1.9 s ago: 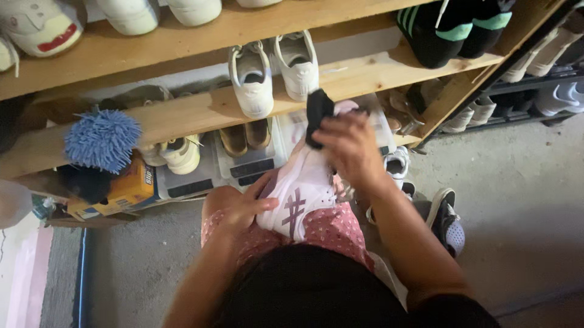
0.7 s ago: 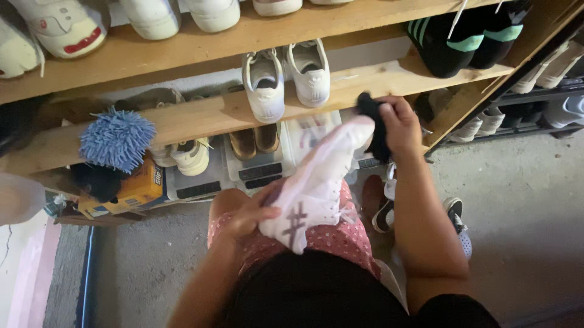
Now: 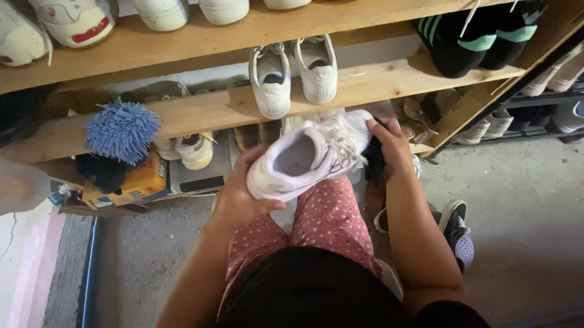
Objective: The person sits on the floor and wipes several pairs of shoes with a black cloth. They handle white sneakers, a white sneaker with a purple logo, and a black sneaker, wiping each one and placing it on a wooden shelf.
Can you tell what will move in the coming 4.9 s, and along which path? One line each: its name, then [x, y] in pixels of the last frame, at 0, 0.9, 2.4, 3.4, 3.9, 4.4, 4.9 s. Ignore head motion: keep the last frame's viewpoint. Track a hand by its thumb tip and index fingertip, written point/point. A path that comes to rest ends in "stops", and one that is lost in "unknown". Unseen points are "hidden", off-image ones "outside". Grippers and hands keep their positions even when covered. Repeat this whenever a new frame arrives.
white sneaker with purple logo: [310, 157] [306, 154] [289, 154] [289, 153] [289, 153] [289, 157] [284, 159]
black cloth: [374, 155] [367, 129] [299, 171] [297, 172] [327, 135] stops
left hand: [286, 211]/[260, 149] [269, 179]/[266, 163] [264, 179]/[254, 168] [270, 182]/[254, 164] [266, 180]/[253, 164] [267, 182]/[252, 166] [259, 180]/[249, 166]
right hand: [369, 123]/[370, 122] [367, 145]/[378, 133] [301, 190]/[303, 182] [300, 198]/[290, 189] [327, 150]/[320, 150] [334, 143]/[333, 137] [326, 146]/[323, 140]

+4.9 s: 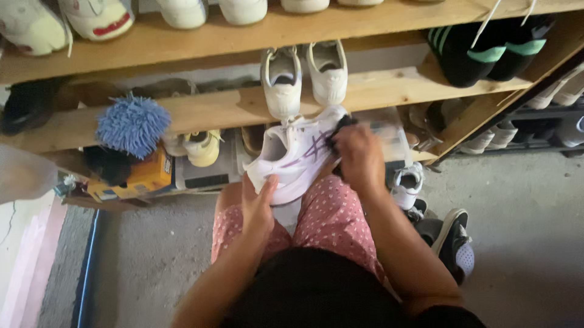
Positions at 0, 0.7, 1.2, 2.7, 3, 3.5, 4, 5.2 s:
white sneaker with purple logo: [297, 157] [313, 165] [299, 199] [284, 153] [264, 150] [270, 155] stops
black cloth: [341, 135] [346, 166] [348, 181] [312, 101] [299, 148] [314, 144] [293, 128] [296, 137]
left hand: [272, 177]/[261, 163] [304, 188]/[296, 167] [292, 163]/[290, 181] [280, 141]/[276, 136] [234, 136]/[232, 137] [243, 137]/[245, 130] [277, 152]/[266, 139] [272, 156]/[260, 140]
right hand: [339, 146]/[337, 140] [356, 160]/[352, 152] [357, 158]/[354, 150] [294, 126]/[296, 118] [288, 160]/[283, 152] [310, 161]/[309, 149] [289, 142]/[292, 132] [289, 149]/[289, 139]

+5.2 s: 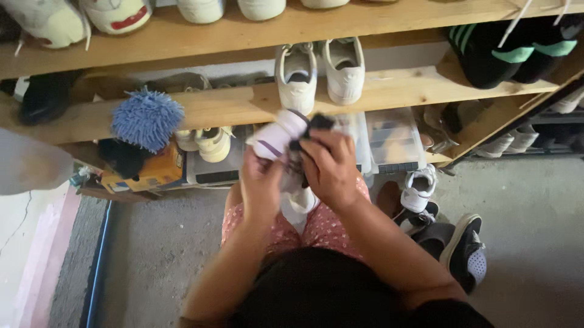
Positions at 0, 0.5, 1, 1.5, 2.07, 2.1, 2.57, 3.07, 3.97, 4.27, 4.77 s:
white sneaker with purple logo: [285, 153] [292, 154] [303, 190] [386, 214] [447, 71] [448, 70] [450, 71] [457, 65] [447, 52] stops
white sneaker with purple logo: [419, 189] [419, 189] [419, 189] [419, 189] [419, 189] [419, 189] [419, 189] [427, 175] [425, 192] [396, 171] [334, 172]
black cloth: [310, 138] [313, 163] [333, 175] [443, 169] [472, 191] [470, 191] [457, 192] [428, 213] [419, 233] [388, 237] [385, 165]
left hand: [284, 156]/[272, 140] [296, 161]/[286, 140] [308, 180]/[303, 165] [365, 274]/[373, 244] [452, 102]/[461, 83] [453, 97]/[463, 76] [450, 75]/[462, 53] [464, 78]/[475, 44] [405, 185]/[394, 176] [386, 181]/[381, 183] [317, 211]/[308, 171]
right hand: [302, 150]/[303, 140] [312, 152]/[309, 145] [311, 135]/[311, 123] [460, 139]/[457, 133] [500, 166]/[498, 161] [496, 165]/[494, 160] [480, 171]/[477, 168] [437, 185]/[447, 179] [439, 213]/[444, 211] [403, 215]/[407, 206] [393, 179]/[382, 170]

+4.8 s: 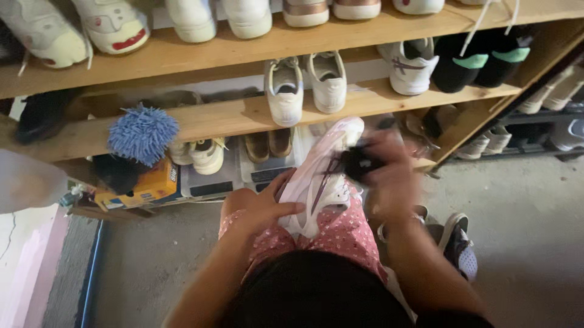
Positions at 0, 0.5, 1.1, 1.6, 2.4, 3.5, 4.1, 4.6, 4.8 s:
white sneaker with purple logo: [319, 178] [305, 182] [293, 185] [294, 187] [302, 179] [298, 179] [308, 166] [280, 168] [280, 176]
black cloth: [359, 162] [342, 142] [320, 139] [336, 141] [355, 144] [356, 148] [363, 126] [328, 124] [333, 127]
left hand: [301, 211]/[293, 175] [292, 214]/[284, 172] [285, 216]/[276, 169] [275, 219]/[269, 178] [285, 232]/[260, 166] [261, 203]/[255, 181] [279, 187]/[283, 185] [287, 194]/[292, 190] [286, 205]/[291, 205]
right hand: [367, 175]/[356, 166] [317, 171]/[305, 168] [297, 159]/[297, 154] [309, 155]/[299, 146] [345, 130]/[349, 124] [361, 127]/[360, 119] [347, 136]/[360, 115] [338, 133]/[335, 122] [337, 119]/[334, 112]

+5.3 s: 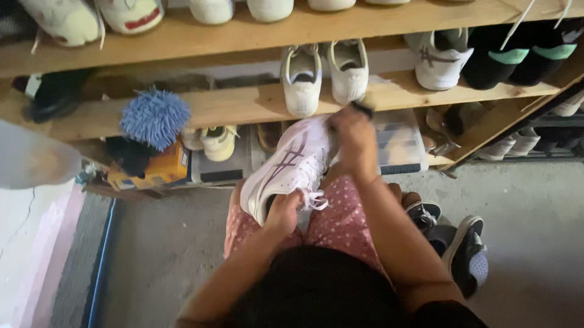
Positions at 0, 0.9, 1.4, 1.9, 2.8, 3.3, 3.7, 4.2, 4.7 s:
white sneaker with purple logo: [288, 169] [285, 177] [301, 166] [235, 152] [268, 169] [264, 172] [261, 169] [271, 187] [270, 184]
black cloth: [351, 116] [354, 123] [363, 133] [284, 190] [314, 171] [310, 172] [313, 172] [308, 186] [300, 184]
left hand: [296, 203]/[303, 198] [307, 210]/[309, 198] [313, 207]/[314, 192] [218, 165]/[229, 154] [289, 187]/[285, 174] [295, 191]/[287, 181] [279, 180]/[272, 169] [276, 178]/[273, 169] [262, 163]/[264, 175]
right hand: [347, 131]/[340, 120] [342, 145]/[336, 135] [351, 130]/[360, 105] [296, 215]/[279, 205] [311, 177]/[312, 166] [313, 167]/[312, 159] [316, 186]/[313, 179] [309, 184]/[306, 178] [300, 195]/[297, 190]

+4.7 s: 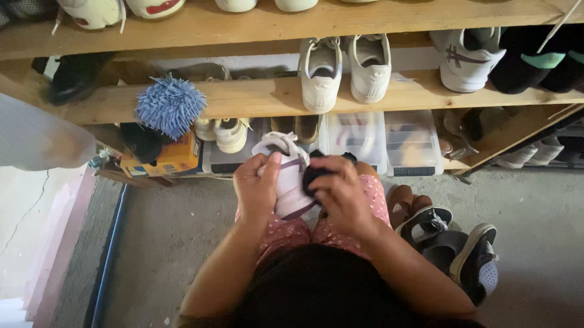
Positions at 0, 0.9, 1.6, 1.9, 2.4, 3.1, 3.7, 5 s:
white sneaker with purple logo: [285, 176] [282, 169] [281, 171] [281, 169] [288, 176] [284, 173] [338, 203] [448, 55]
black cloth: [317, 178] [308, 178] [320, 178] [310, 181] [323, 177] [314, 185] [391, 183] [488, 194]
left hand: [278, 153]/[279, 166] [270, 152]/[269, 173] [267, 154]/[267, 172] [271, 156]/[271, 174] [281, 161]/[277, 175] [274, 160]/[276, 175] [345, 213]/[330, 201] [447, 64]/[444, 45]
right hand: [315, 189]/[314, 184] [311, 194]/[309, 191] [317, 188]/[314, 183] [314, 194]/[311, 189] [315, 193]/[313, 187] [311, 189]/[313, 178] [417, 150]/[414, 142] [516, 178]/[513, 178]

